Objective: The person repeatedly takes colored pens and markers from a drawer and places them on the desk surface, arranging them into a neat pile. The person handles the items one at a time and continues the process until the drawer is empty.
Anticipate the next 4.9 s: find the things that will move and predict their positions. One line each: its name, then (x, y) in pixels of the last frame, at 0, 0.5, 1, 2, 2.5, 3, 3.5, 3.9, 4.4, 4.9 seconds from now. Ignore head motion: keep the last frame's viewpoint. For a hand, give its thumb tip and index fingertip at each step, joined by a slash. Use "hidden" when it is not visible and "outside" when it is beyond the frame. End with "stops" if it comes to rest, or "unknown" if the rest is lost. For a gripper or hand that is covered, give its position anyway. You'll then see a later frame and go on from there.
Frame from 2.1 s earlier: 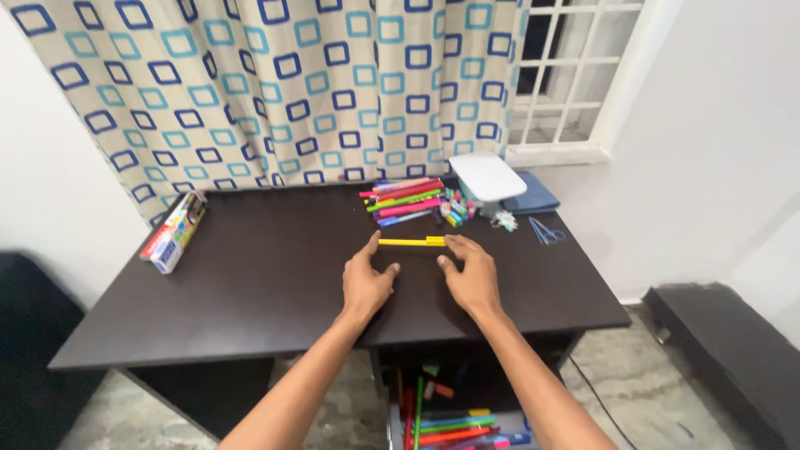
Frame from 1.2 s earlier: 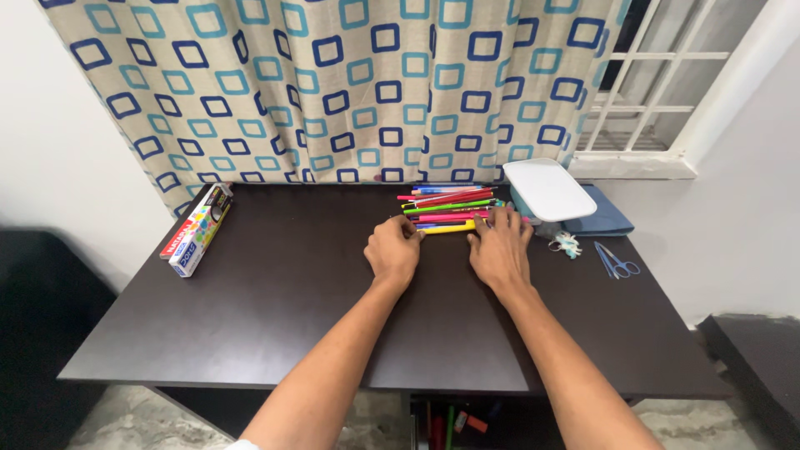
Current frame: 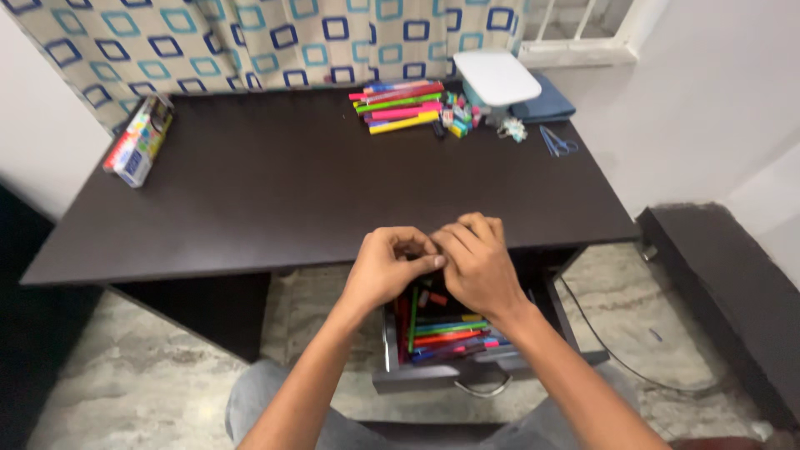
striped pen with yellow cap: (455, 319) (455, 319) (455, 319) (476, 303) (457, 224) (405, 124) (403, 91) stops
left hand: (440, 260)/(433, 257) (433, 324)/(433, 313) (426, 315)/(429, 307) (443, 307)/(439, 307) (409, 229)/(408, 223) (376, 142)/(364, 116) (387, 114)/(366, 78) (390, 114)/(363, 80) (400, 133)/(393, 119) (411, 220)/(412, 209)
right hand: (446, 255)/(437, 242) (521, 325)/(514, 314) (487, 323)/(481, 318) (509, 304)/(506, 299) (505, 231)/(502, 219) (423, 153)/(449, 106) (406, 116)/(441, 65) (407, 111)/(440, 64) (404, 137)/(424, 88) (412, 227)/(415, 206)

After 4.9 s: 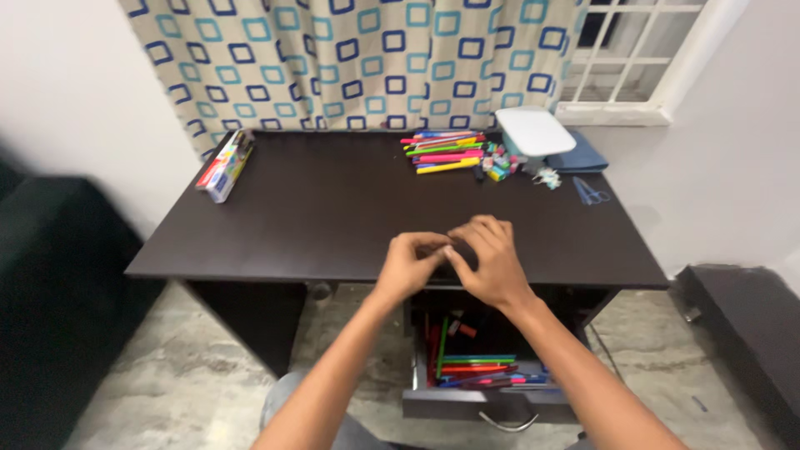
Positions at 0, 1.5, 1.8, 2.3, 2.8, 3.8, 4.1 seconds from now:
small orange eraser: (468, 330) (468, 330) (487, 317) (485, 244) (524, 197) (511, 174) (511, 172)
left hand: (448, 248)/(449, 239) (453, 335)/(457, 333) (480, 319)/(478, 312) (486, 238)/(486, 224) (524, 195)/(519, 189) (502, 175)/(498, 170) (501, 187)/(497, 182)
right hand: (449, 253)/(453, 235) (487, 333)/(472, 326) (495, 327)/(490, 315) (491, 257)/(490, 239) (527, 197)/(530, 182) (518, 170)/(518, 168) (505, 174)/(512, 175)

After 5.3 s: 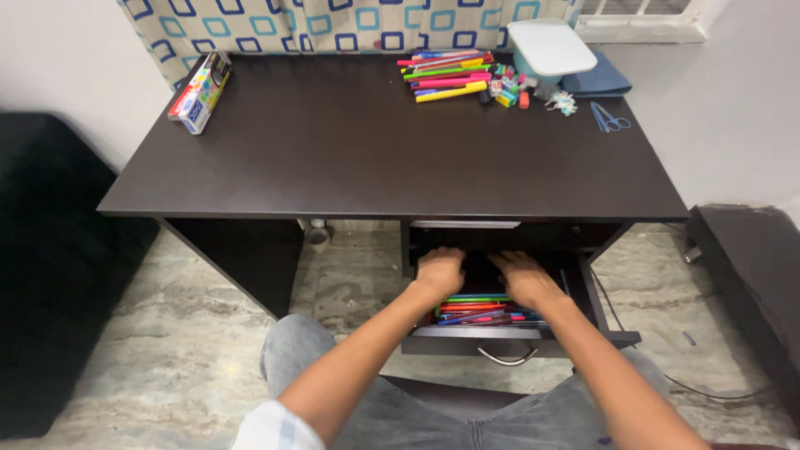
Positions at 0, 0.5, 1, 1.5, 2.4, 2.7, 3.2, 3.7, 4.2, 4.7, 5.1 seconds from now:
blue capped pen: hidden hidden (498, 271) (525, 177) (453, 73) (450, 66) (449, 75) stops
left hand: (461, 272)/(460, 259) (480, 277)/(477, 273) (475, 275)/(475, 271) (485, 180)/(482, 169) (437, 96)/(414, 60) (433, 84)/(412, 49) (437, 83)/(413, 56) (459, 107)/(452, 81) (487, 197)/(497, 189) (476, 291)/(475, 267) (496, 318)/(498, 286)
right hand: (504, 279)/(492, 254) (508, 277)/(496, 267) (528, 279)/(522, 266) (585, 184)/(581, 166) (465, 93)/(500, 51) (455, 75)/(485, 37) (454, 82)/(478, 48) (448, 111)/(467, 78) (471, 195)/(481, 184) (547, 292)/(548, 282) (540, 317)/(547, 294)

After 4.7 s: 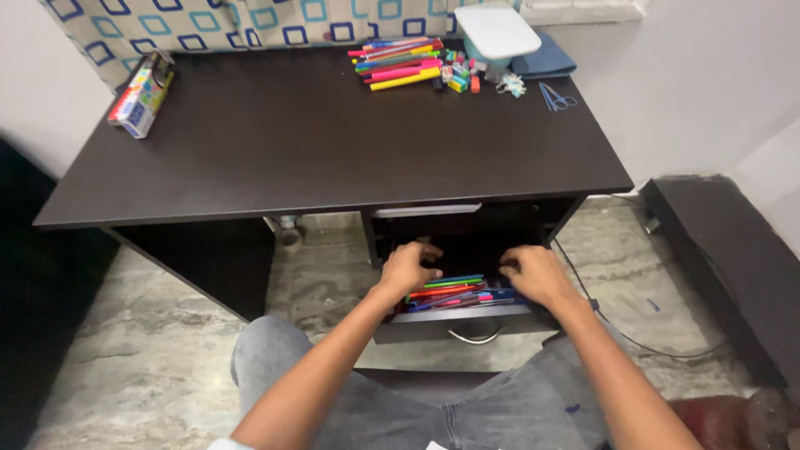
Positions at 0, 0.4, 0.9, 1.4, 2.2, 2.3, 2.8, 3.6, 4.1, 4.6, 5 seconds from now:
red pencil: hidden hidden hidden hidden (450, 278) (451, 275) (463, 259) (409, 90) (406, 54) (400, 49) (398, 55)
left hand: (438, 275)/(437, 252) (461, 300)/(461, 269) (452, 290)/(452, 267) (448, 280)/(446, 265) (442, 291)/(438, 274) (444, 293)/(439, 276) (441, 267)/(438, 263) (362, 89)/(359, 83) (402, 81)/(355, 25) (396, 80)/(349, 31) (406, 78)/(380, 35)
right hand: (505, 270)/(506, 261) (503, 296)/(508, 273) (507, 302)/(511, 276) (477, 275)/(474, 262) (478, 274)/(466, 264) (483, 266)/(470, 262) (493, 247)/(487, 238) (453, 84)/(456, 70) (420, 69)/(460, 23) (406, 66)/(447, 19) (407, 88)/(437, 35)

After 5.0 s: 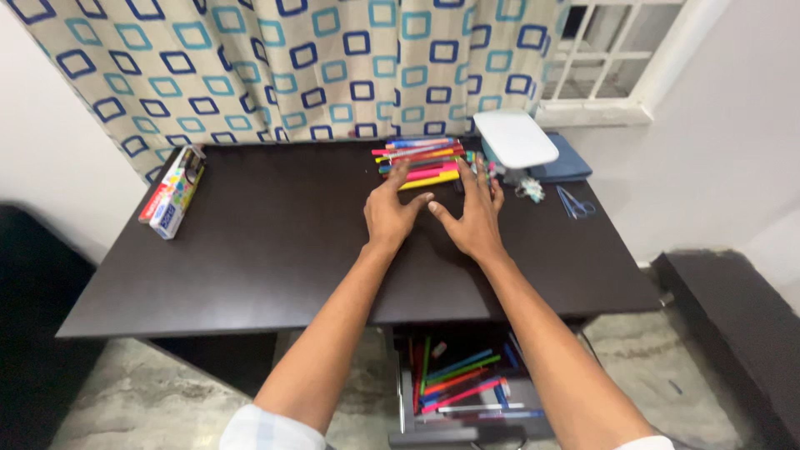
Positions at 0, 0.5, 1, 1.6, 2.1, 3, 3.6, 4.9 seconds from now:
light blue pencil: (459, 364) (459, 364) (459, 364) (471, 370) (503, 371) (467, 217) (426, 151) (426, 149)
left hand: (431, 196)/(407, 158) (483, 355)/(493, 335) (450, 365)/(457, 360) (452, 377)/(445, 365) (459, 374)/(455, 369) (408, 226)/(410, 218) (404, 167)/(376, 148) (416, 204)/(410, 192)
right hand: (432, 205)/(463, 159) (466, 336)/(469, 319) (517, 367)/(508, 352) (497, 367)/(489, 352) (546, 367)/(547, 357) (524, 222)/(525, 205) (444, 181)/(478, 145) (440, 197)/(450, 187)

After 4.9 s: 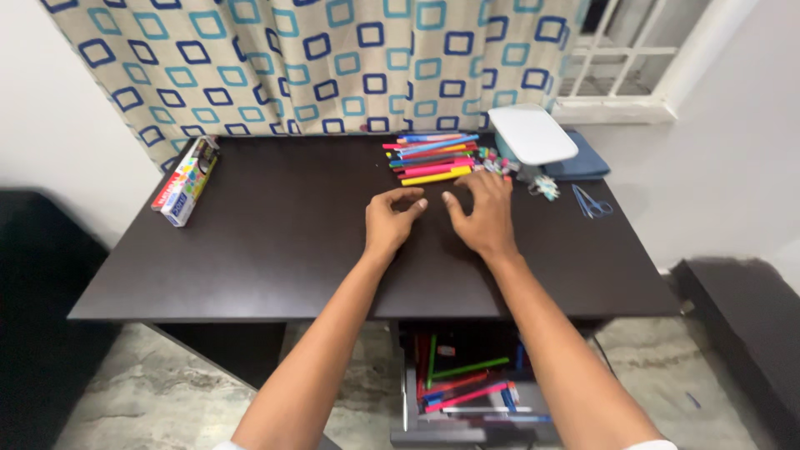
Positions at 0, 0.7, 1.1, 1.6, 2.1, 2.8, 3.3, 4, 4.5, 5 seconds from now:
green pencil: (470, 368) (470, 368) (470, 368) (481, 374) (505, 371) (475, 230) (434, 161) (430, 147) stops
left hand: (424, 202)/(418, 190) (477, 386)/(480, 374) (459, 373)/(462, 373) (441, 373)/(445, 369) (465, 377)/(459, 365) (413, 235)/(407, 221) (417, 204)/(377, 152) (421, 177)/(366, 135) (432, 204)/(433, 204) (478, 365)/(478, 365)
right hand: (448, 196)/(458, 186) (508, 379)/(515, 378) (523, 374)/(516, 366) (521, 375)/(515, 375) (551, 377)/(553, 371) (531, 237)/(538, 226) (452, 189)/(482, 144) (444, 167)/(474, 127) (433, 218)/(445, 182) (480, 383)/(485, 360)

